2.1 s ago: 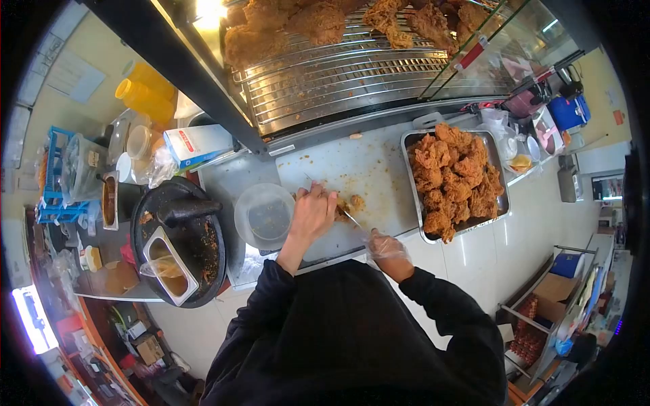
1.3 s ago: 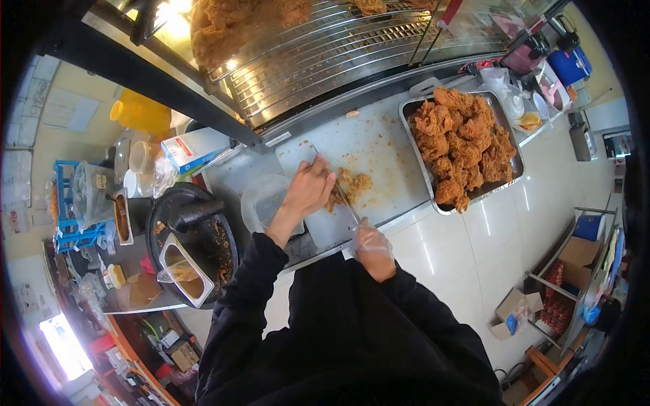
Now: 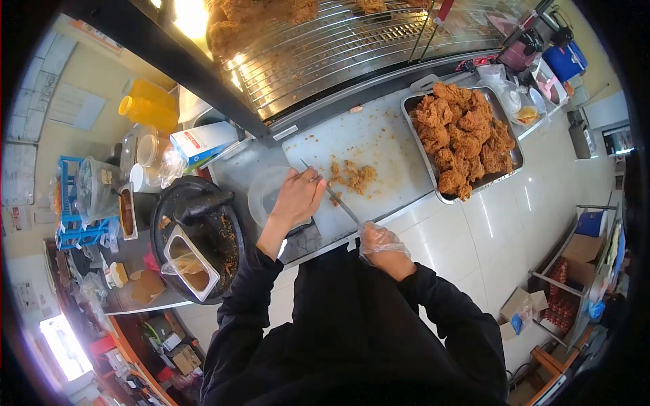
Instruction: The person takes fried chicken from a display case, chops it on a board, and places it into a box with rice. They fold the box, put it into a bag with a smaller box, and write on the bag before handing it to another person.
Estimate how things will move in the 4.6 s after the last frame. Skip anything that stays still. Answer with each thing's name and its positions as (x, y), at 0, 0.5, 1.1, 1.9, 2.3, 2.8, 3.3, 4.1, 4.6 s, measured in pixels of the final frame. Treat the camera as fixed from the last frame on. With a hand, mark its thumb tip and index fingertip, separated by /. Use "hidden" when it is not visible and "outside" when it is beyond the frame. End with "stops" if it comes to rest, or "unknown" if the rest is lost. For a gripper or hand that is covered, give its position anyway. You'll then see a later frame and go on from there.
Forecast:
red-handled kitchen knife: (341, 205) (335, 202) (376, 183) (385, 185) (387, 156) (346, 163) (330, 127) (327, 142) (327, 142)
chopped fried chicken: (354, 177) (354, 177) (354, 177) (354, 177) (354, 177) (354, 177) (354, 177) (337, 177) (360, 155)
left hand: (323, 182)/(320, 183) (321, 184)/(311, 180) (358, 160)/(360, 153) (350, 158)/(353, 155) (295, 207)/(304, 188) (282, 241)/(292, 224) (270, 255)/(278, 239) (290, 290)/(294, 272) (247, 333)/(252, 322)
right hand: (365, 238)/(368, 234) (355, 229)/(358, 227) (397, 221)/(401, 208) (405, 213)/(406, 203) (404, 202)/(406, 185) (386, 166)/(378, 161) (351, 119)/(346, 114) (333, 191)/(323, 177) (343, 144)/(344, 140)

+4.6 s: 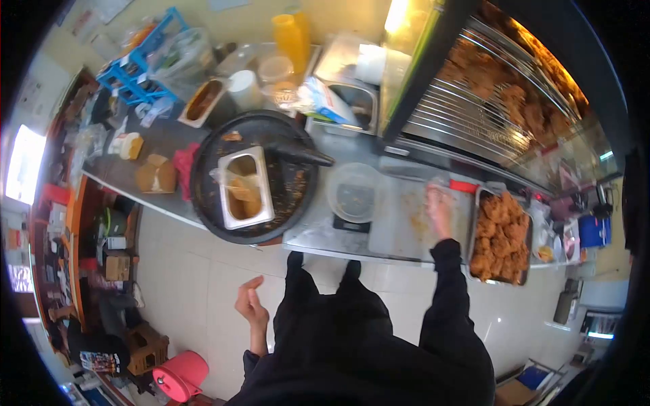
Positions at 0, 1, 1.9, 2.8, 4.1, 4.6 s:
chopped fried chicken: (433, 206) (138, 182) (143, 178) stops
left hand: (252, 287)/(261, 281) (169, 187)/(146, 183) (145, 176)/(127, 162) (354, 140)/(350, 129) (238, 245)/(198, 184) (221, 312)/(225, 309)
right hand: (430, 190)/(430, 187) (138, 177)/(140, 177) (174, 95)/(162, 116) (439, 224)/(422, 197) (339, 249)/(341, 226) (289, 302)/(294, 300)

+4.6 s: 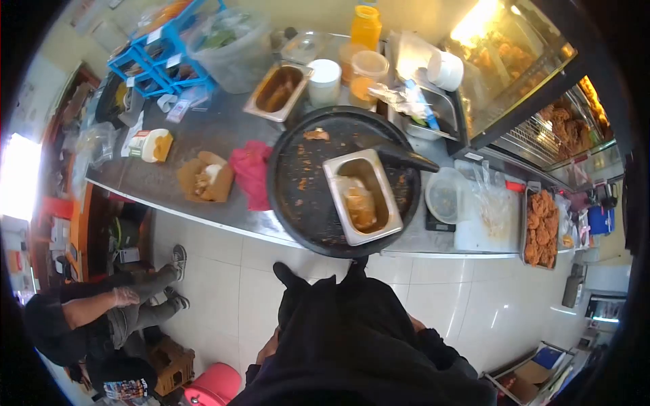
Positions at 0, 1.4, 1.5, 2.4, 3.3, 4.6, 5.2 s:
small white and orange nugget box: (150, 145) (150, 145) (150, 145) (150, 145) (150, 145) (143, 139) (138, 158)
small orange sauce packet: hidden hidden hidden hidden (70, 142) (137, 143) hidden
left hand: (285, 330)/(285, 326) (143, 159)/(147, 156) (126, 162)/(133, 160) (81, 144)/(80, 144) (70, 143)/(72, 140) (123, 165)/(129, 152) (129, 159)/(132, 152)
right hand: (385, 310)/(381, 306) (190, 168)/(198, 139) (183, 182)/(195, 159) (101, 192)/(104, 195) (95, 211)/(98, 211) (138, 173)/(133, 164) (148, 162)/(154, 157)

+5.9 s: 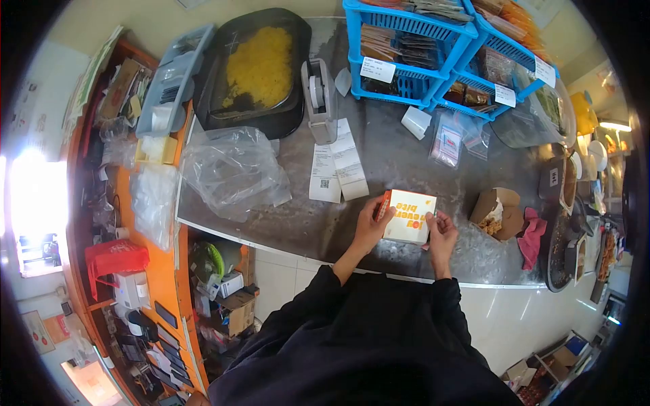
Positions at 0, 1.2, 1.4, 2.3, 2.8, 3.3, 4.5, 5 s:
small white and orange nugget box: (408, 216) (370, 254) (383, 245) (398, 231) (398, 231) (398, 231) (396, 295) (388, 294)
white order label strip: (348, 159) (348, 159) (348, 159) (353, 162) (356, 176) (360, 172) (356, 146) (356, 146)
left hand: (393, 209)/(387, 197) (355, 245)/(359, 237) (357, 232)/(356, 226) (350, 175)/(343, 164) (353, 180)/(352, 177) (369, 187)/(371, 178) (371, 299)/(371, 256) (372, 299)/(365, 258)
right hand: (430, 216)/(434, 214) (380, 254)/(384, 231) (397, 229)/(396, 223) (359, 160)/(364, 145) (369, 187)/(368, 172) (398, 183)/(397, 175) (438, 295)/(439, 298) (417, 307)/(428, 259)

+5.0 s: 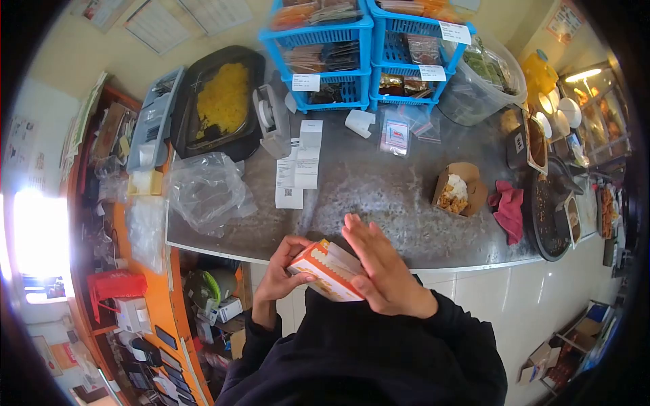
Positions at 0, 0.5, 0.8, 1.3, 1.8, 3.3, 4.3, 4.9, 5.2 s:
chopped fried chicken: (451, 202) (451, 202) (451, 202) (383, 228) (325, 212) (325, 212) (326, 215) (332, 224) (344, 243)
brown paper box of rice: (460, 190) (460, 190) (460, 190) (398, 220) (336, 212) (342, 206) (340, 210) (344, 213) (358, 229)
small white and orange nugget box: (328, 271) (350, 233) (365, 170) stops
clear sachet of brown sauce: hidden hidden hidden hidden hidden (398, 3) (330, 195) (344, 200) (359, 218)
left hand: (318, 280)/(309, 243) (341, 228)/(334, 217) (357, 168)/(347, 169) (364, 266)/(357, 229) (340, 234)/(315, 195) (338, 231)/(314, 195) (338, 232)/(315, 195) (348, 236)/(322, 201) (363, 253)/(330, 222)
right hand: (350, 277)/(350, 228) (385, 235)/(393, 219) (513, 180)/(500, 174) (438, 214)/(420, 203) (372, 214)/(360, 210) (406, 1)/outside (343, 197)/(333, 189) (404, 210)/(392, 195) (388, 243)/(379, 224)

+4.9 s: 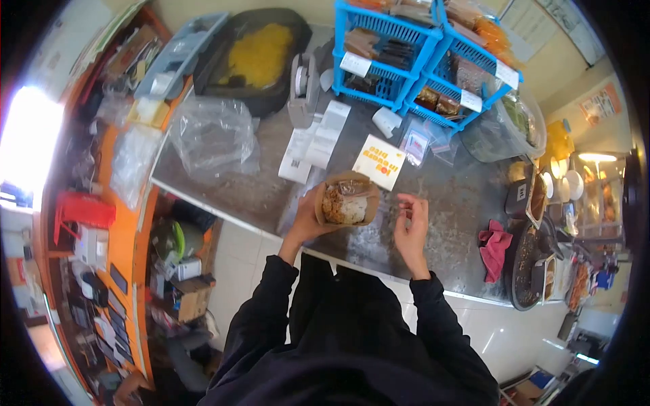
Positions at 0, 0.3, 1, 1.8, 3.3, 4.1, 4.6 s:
chopped fried chicken: (332, 207) (340, 227) (223, 352) (192, 283) hidden hidden hidden
brown paper box of rice: (346, 201) (357, 221) (223, 344) (191, 277) hidden hidden hidden
clear sachet of brown sauce: (350, 188) (362, 209) (217, 339) (186, 274) hidden hidden hidden
clear plastic bag of green contents: hidden hidden hidden hidden (173, 246) (174, 239) (172, 227)
left hand: (343, 224)/(329, 182) (354, 245)/(332, 204) (238, 357)/(204, 347) (199, 276)/(183, 278) unknown
right hand: (408, 215)/(402, 196) (378, 243)/(377, 221) (245, 334)/(232, 328) (181, 226)/(180, 222) (174, 237)/(164, 233) (165, 255)/(161, 253) (161, 211)/(158, 208)

